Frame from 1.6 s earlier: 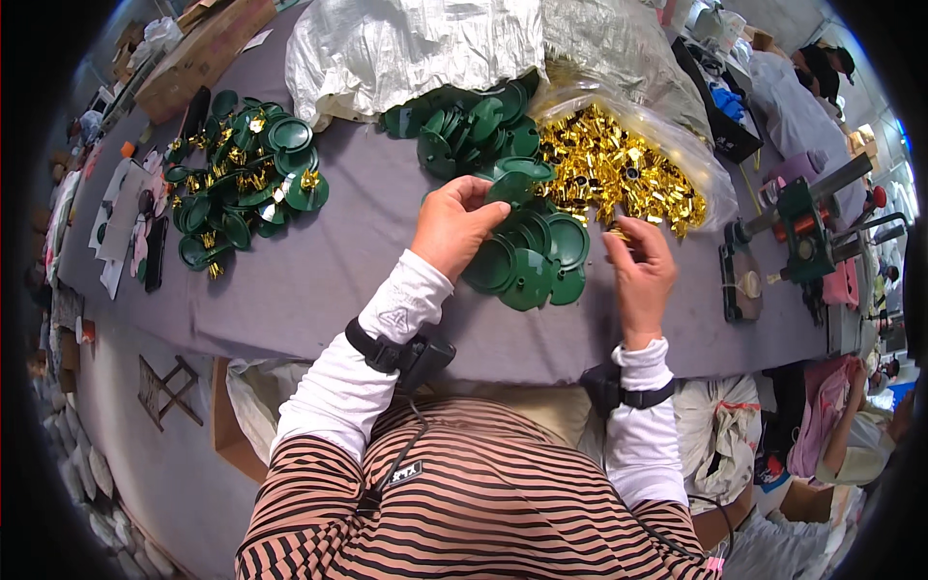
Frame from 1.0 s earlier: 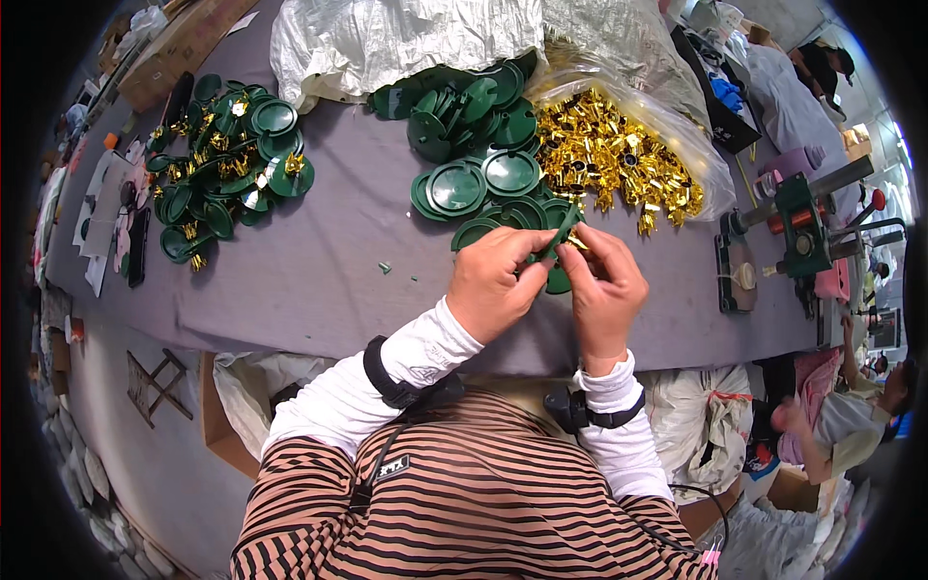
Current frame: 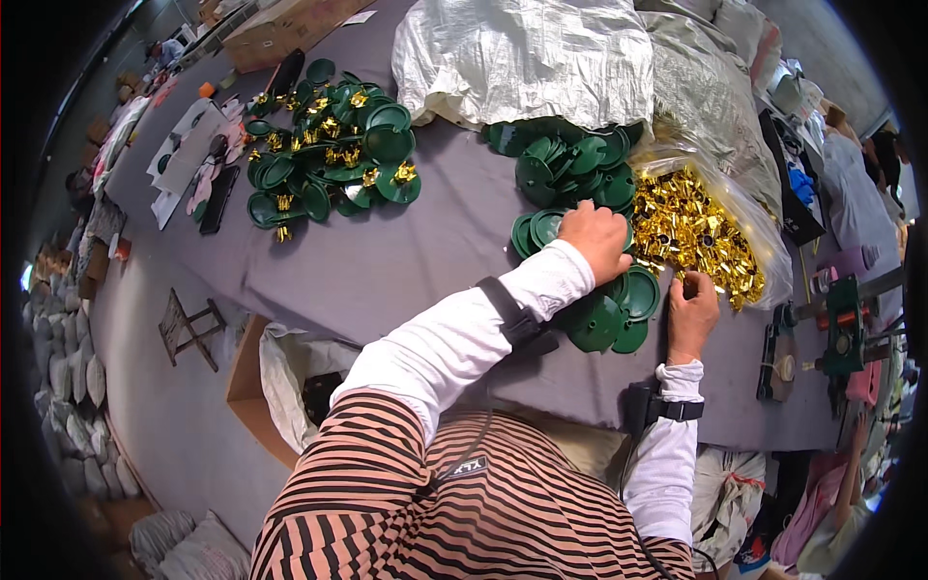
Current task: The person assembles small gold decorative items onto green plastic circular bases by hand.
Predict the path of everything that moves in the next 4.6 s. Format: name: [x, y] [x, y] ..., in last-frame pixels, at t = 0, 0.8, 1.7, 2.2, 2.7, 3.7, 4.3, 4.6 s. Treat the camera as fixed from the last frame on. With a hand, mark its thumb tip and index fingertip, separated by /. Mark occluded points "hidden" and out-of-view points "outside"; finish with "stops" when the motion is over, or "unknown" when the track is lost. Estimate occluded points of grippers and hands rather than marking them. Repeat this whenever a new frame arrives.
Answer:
green plastic disc: [612, 232] [620, 277] [413, 101] stops
small gold ornament: [680, 275] [626, 296] [423, 114] stops
green plastic disc: [551, 228] [551, 228] [556, 234] [604, 265] [631, 305] hidden hidden hidden
small gold ornament: hidden hidden [707, 297] [635, 301] [634, 317] hidden hidden hidden
green plastic disc: hidden hidden hidden hidden [538, 237] [526, 240] [633, 287] [632, 307]
small gold ornament: hidden hidden hidden hidden hidden [713, 300] [642, 307] [641, 313]
left hand: [627, 254]/[608, 235] [616, 295]/[606, 284] [551, 252]/[555, 222] [598, 264]/[608, 263] [611, 318]/[634, 290] [521, 254]/[525, 241] [621, 306]/[624, 292] [613, 321]/[625, 304]
right hand: [678, 280]/[689, 275] [630, 308]/[640, 293] [699, 304]/[712, 294] [632, 313]/[646, 291] [626, 320]/[636, 302] [710, 301]/[718, 291] [639, 317]/[652, 304] [634, 318]/[644, 303]

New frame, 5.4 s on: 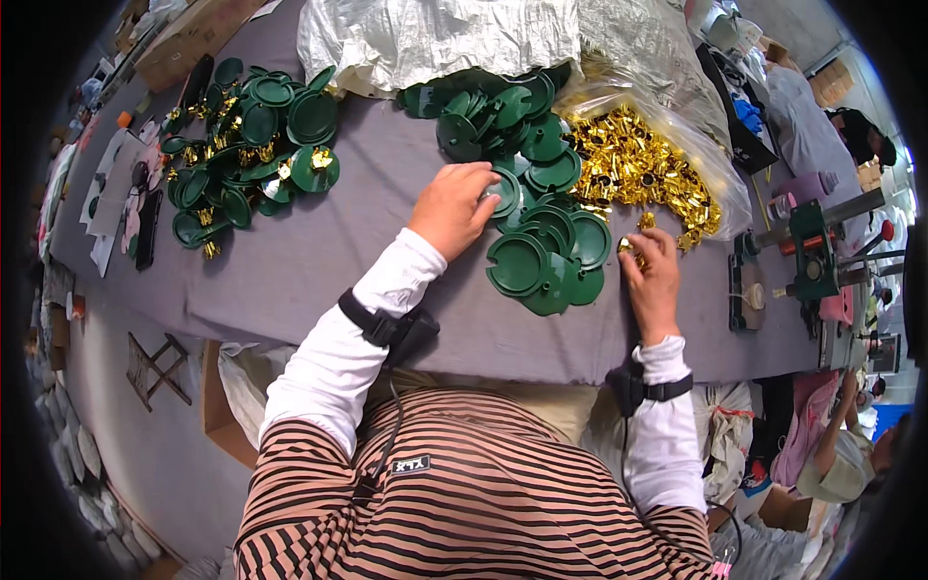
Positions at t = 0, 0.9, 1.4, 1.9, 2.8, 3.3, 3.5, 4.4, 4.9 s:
green plastic disc: [497, 191] [572, 261] [311, 98] [283, 91] [283, 91] hidden hidden hidden hidden
small gold ornament: [626, 245] [582, 261] [308, 78] [294, 80] [294, 80] hidden hidden hidden hidden
green plastic disc: [516, 262] [516, 262] [516, 262] [512, 233] [592, 272] [331, 87] hidden hidden hidden
small gold ornament: hidden hidden [646, 267] [616, 276] [602, 277] [310, 77] hidden hidden hidden
green plastic disc: hidden hidden hidden [547, 294] [547, 294] [547, 294] [547, 294] [561, 267] [477, 200]
small gold ornament: hidden [652, 226] [652, 226] [652, 226] [652, 226] [664, 226] [648, 217] [572, 286] [495, 218]
left hand: [497, 200]/[494, 178] [559, 275]/[569, 253] [355, 107]/[333, 76] [501, 251]/[502, 232] [571, 294]/[584, 270] [328, 105]/[308, 83] [494, 243]/[500, 209] [549, 289]/[548, 268] [456, 214]/[453, 197]
right hand: [628, 254]/[635, 238] [580, 273]/[591, 254] [668, 255]/[649, 241] [611, 284]/[620, 262] [596, 285]/[609, 265] [646, 224]/[660, 217] [644, 225]/[652, 215] [567, 297]/[580, 279] [600, 279]/[608, 263]

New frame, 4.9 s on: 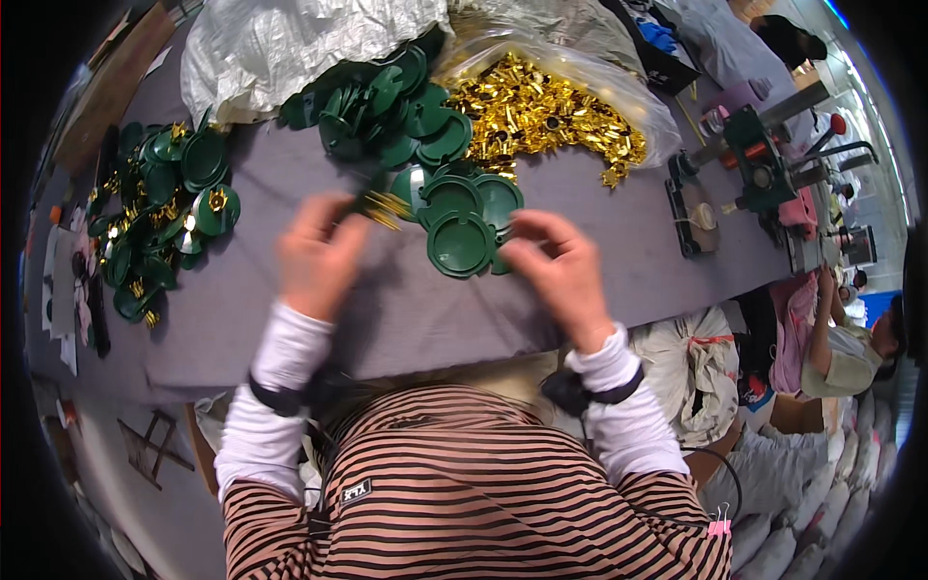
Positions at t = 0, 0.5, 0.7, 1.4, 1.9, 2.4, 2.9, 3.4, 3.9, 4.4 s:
green plastic disc: [460, 244] [460, 244] [467, 240] [479, 227] [475, 263] [174, 141] [174, 141] [174, 141] [174, 141] hidden
small gold ornament: hidden [608, 176] [568, 223] [510, 241] [505, 279] hidden hidden hidden hidden hidden
green plastic disc: [450, 203] [450, 203] [450, 203] [450, 203] [450, 203] [450, 203] [439, 182] [463, 223] [479, 229] [170, 142]
small gold ornament: hidden hidden hidden hidden hidden [588, 230] [551, 237] [485, 238] [493, 241] [188, 130]
left hand: [350, 215]/[344, 199] [423, 250]/[423, 222] [475, 275]/[477, 245] [478, 254]/[470, 241] [464, 289]/[471, 269] [266, 151]/[245, 130] [437, 208]/[430, 191] [462, 249]/[456, 236] [463, 266]/[465, 246] [189, 146]/[177, 128]
right hand: [520, 240]/[527, 220] [600, 182]/[609, 172] [579, 227]/[574, 212] [524, 247]/[522, 240] [500, 271]/[498, 275] [602, 217]/[587, 205] [558, 236]/[551, 222] [486, 252]/[490, 227] [495, 252]/[499, 227] [536, 201]/[534, 187]

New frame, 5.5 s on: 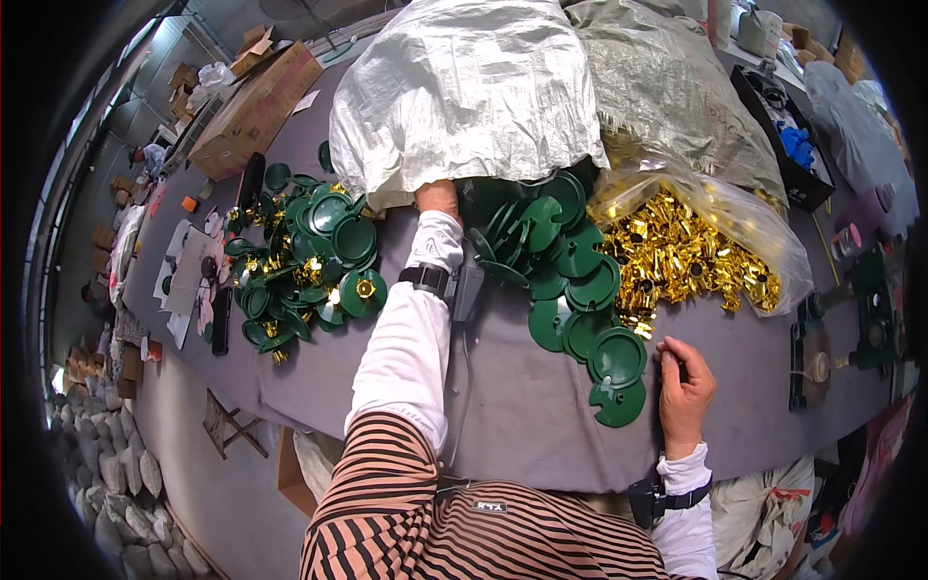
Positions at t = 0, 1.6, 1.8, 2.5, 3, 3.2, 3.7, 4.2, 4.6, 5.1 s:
bunch of green plastic discs: [508, 225] [532, 265] [541, 274] [526, 301] stops
green plastic disc: hidden hidden [610, 316] [623, 306] [621, 368] [626, 369] [632, 387] [636, 396] [629, 384] hidden
small gold ornament: hidden [686, 329] [690, 329] [724, 370] [615, 416] [629, 412] [639, 408] [640, 417] [627, 411] hidden
left hand: [445, 195]/[439, 186] [468, 209]/[461, 203] [497, 239]/[483, 218] [616, 343]/[621, 332] [596, 394]/[594, 379] [601, 402]/[602, 382] [601, 416]/[612, 405] [601, 423]/[611, 408] [591, 413]/[596, 401] [561, 364]/[589, 350]
right hand: [669, 355]/[668, 343] [691, 325]/[699, 305] [686, 338]/[694, 320] [727, 379]/[734, 359] [605, 421]/[621, 400] [618, 419]/[636, 396] [629, 419]/[641, 395] [633, 424]/[649, 399] [650, 405]/[645, 391] [676, 346]/[689, 334]

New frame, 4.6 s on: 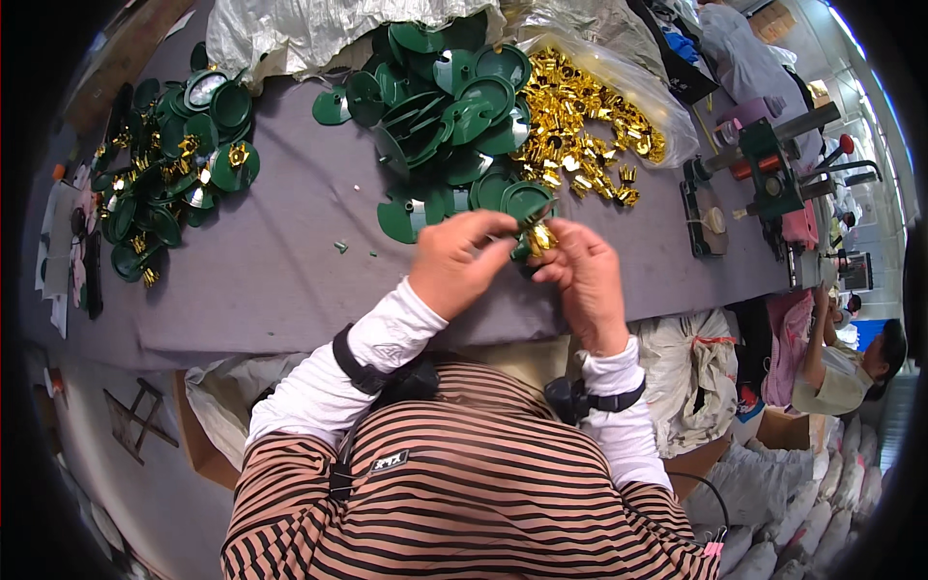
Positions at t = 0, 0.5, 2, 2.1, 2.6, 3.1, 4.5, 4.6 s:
green plastic disc: [528, 200] [528, 200] [556, 215] [545, 216] hidden hidden hidden hidden
small gold ornament: hidden [573, 180] [560, 231] [540, 236] hidden hidden hidden hidden
small gold ornament: hidden hidden hidden hidden [586, 202] [567, 256] hidden hidden
left hand: [503, 242]/[507, 227] [463, 190]/[494, 166] [529, 241]/[548, 215] [517, 239]/[535, 213] [490, 199]/[497, 176] [538, 258]/[531, 210] [498, 231]/[512, 205] [495, 229]/[508, 205]
right hand: [565, 229]/[553, 221] [573, 188]/[583, 179] [561, 233]/[566, 218] [562, 228]/[553, 215] [575, 208]/[585, 189] [566, 265]/[575, 245] [588, 214]/[595, 202] [588, 214]/[595, 203]

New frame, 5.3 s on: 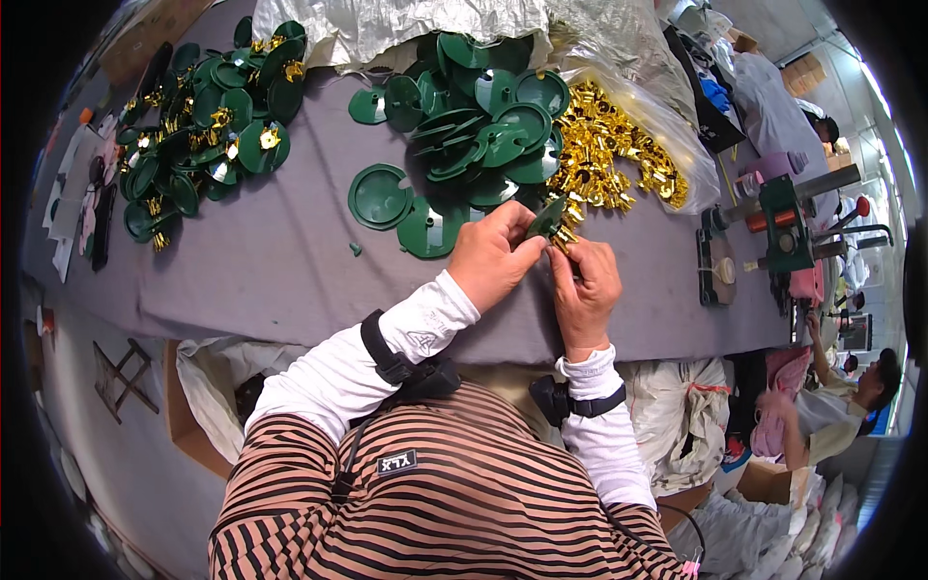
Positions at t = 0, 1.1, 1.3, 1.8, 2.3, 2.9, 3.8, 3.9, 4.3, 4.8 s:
green plastic disc: [380, 196] [380, 196] [397, 196] [487, 219] [503, 230] [220, 52] hidden hidden hidden hidden
small gold ornament: hidden [601, 237] [591, 234] [525, 237] [516, 244] [244, 27] hidden hidden hidden hidden
green plastic disc: [431, 228] [431, 228] [431, 228] [431, 228] [431, 228] [431, 228] [481, 232] [489, 238] [497, 246] hidden
small gold ornament: hidden hidden hidden hidden hidden [560, 237] [508, 258] [507, 257] [505, 269] hidden
small gold ornament: hidden hidden hidden hidden hidden hidden [533, 277] [530, 275] [552, 258] [574, 241]
left hand: [539, 242]/[533, 228] [384, 185]/[373, 140] [403, 215]/[406, 179] [481, 228]/[493, 207] [496, 252]/[513, 216] [277, 55]/[267, 42] [482, 258]/[484, 231] [481, 269]/[489, 238] [481, 271]/[497, 239] [370, 124]/[349, 87]
right hand: [555, 251]/[564, 246] [620, 230]/[609, 214] [608, 232]/[603, 215] [522, 249]/[526, 219] [514, 253]/[526, 236] [571, 237]/[563, 217] [503, 268]/[519, 240] [500, 268]/[515, 241] [510, 256]/[505, 259] [577, 246]/[581, 222]

